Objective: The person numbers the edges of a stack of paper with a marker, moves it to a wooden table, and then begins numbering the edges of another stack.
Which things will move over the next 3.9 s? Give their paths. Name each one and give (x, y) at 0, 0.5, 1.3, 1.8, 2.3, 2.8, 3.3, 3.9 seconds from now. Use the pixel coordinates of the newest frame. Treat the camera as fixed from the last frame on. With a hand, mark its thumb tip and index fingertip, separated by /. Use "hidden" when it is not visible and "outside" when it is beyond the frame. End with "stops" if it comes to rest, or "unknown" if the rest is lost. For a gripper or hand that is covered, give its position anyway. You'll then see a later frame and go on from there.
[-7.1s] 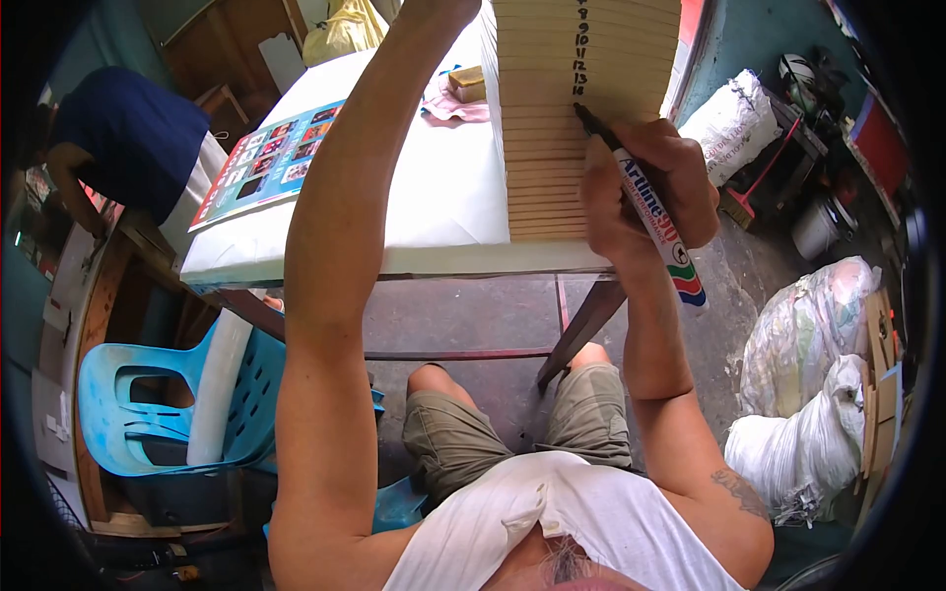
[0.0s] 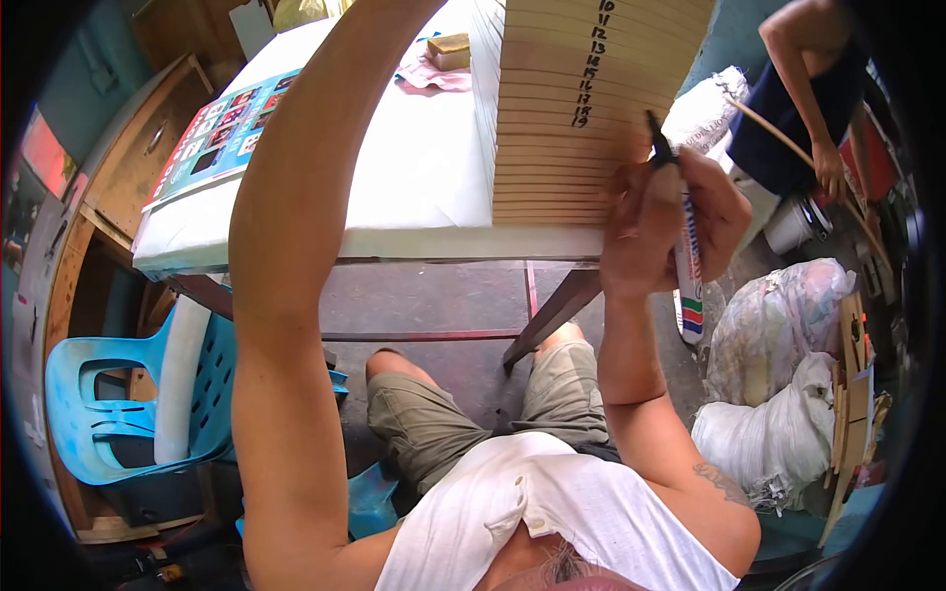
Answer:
Artline 90 marker: hidden (706, 243) (655, 234) (653, 227) (653, 229) (663, 234) (662, 242) (638, 238)

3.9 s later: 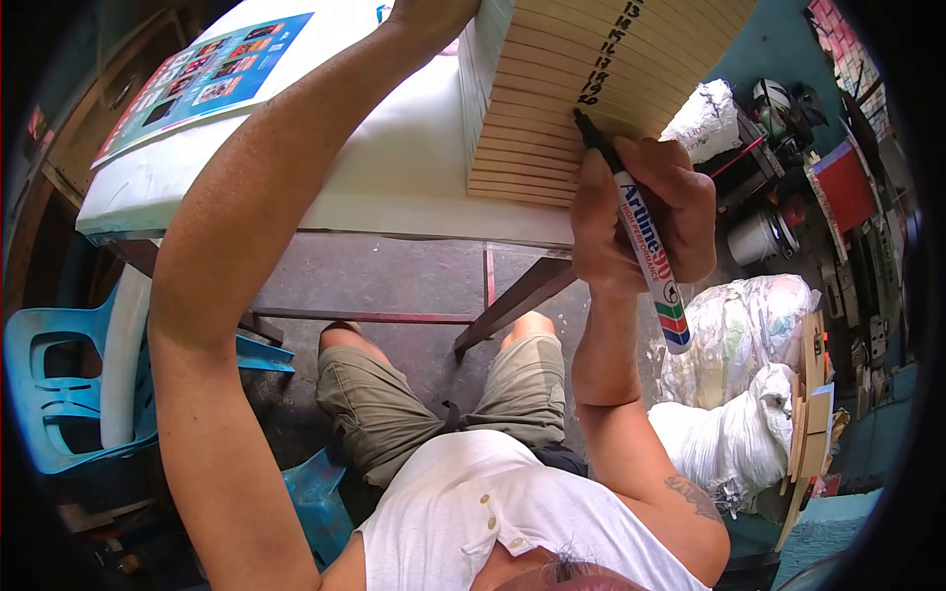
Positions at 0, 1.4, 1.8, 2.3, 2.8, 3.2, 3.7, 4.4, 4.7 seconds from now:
Artline 90 marker: (639, 226) (630, 237) (636, 239) (639, 244) (619, 241) (619, 244) (623, 248) (611, 250) (612, 252)
right hand: (597, 150)/(634, 145) (597, 163)/(633, 150) (606, 165)/(640, 156) (609, 171)/(645, 159) (592, 173)/(623, 160) (590, 174)/(624, 163) (595, 174)/(628, 163) (591, 183)/(616, 169) (589, 183)/(617, 172)

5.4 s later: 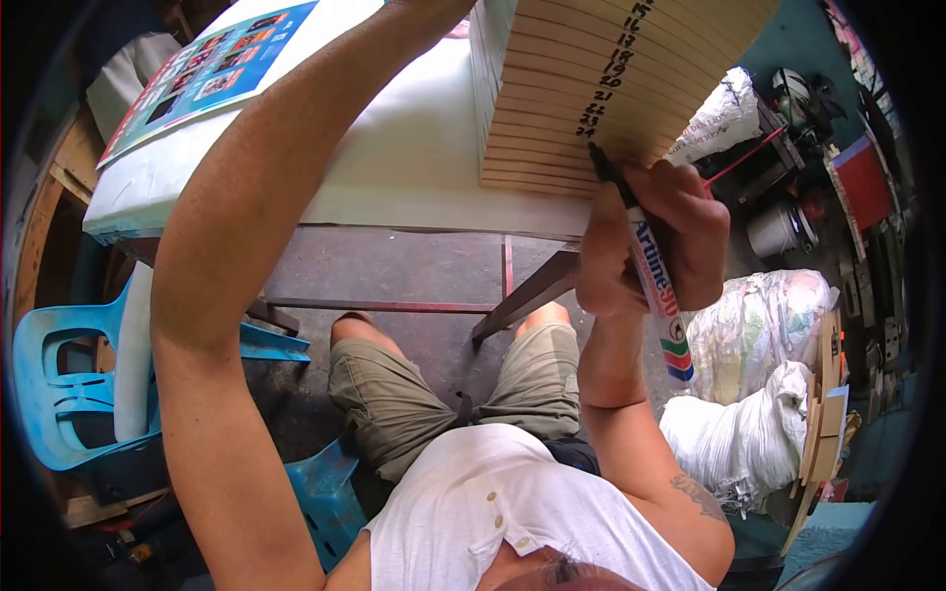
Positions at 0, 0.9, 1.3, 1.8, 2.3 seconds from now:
Artline 90 marker: (650, 263) (629, 261) (631, 256) (631, 266) (621, 265)
right hand: (617, 188)/(652, 164) (598, 190)/(628, 180) (607, 182)/(641, 174) (599, 195)/(633, 189) (587, 193)/(618, 193)

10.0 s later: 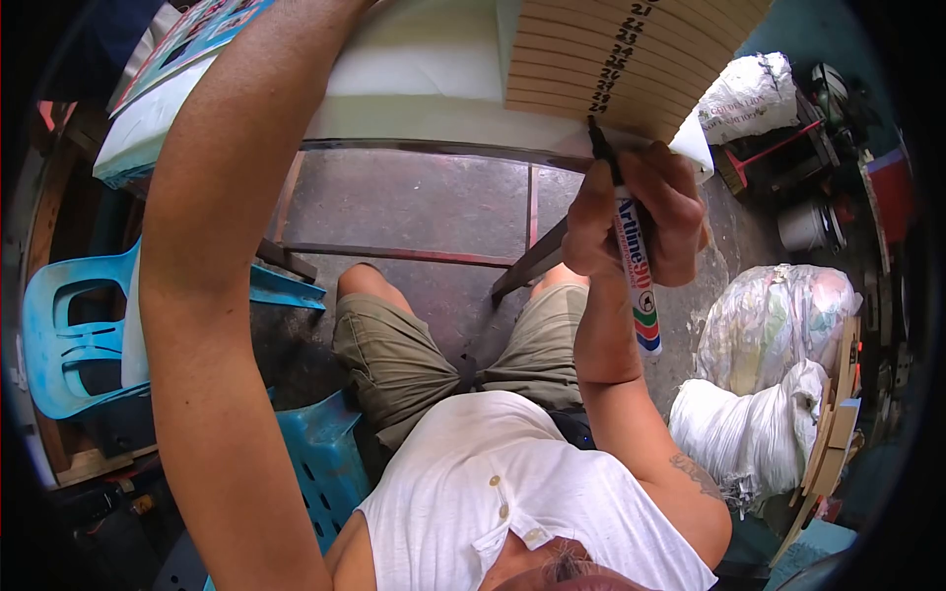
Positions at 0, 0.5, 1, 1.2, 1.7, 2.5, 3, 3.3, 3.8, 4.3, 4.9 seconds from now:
Artline 90 marker: hidden hidden (749, 249) (821, 241) (876, 186) hidden hidden hidden hidden hidden (776, 185)

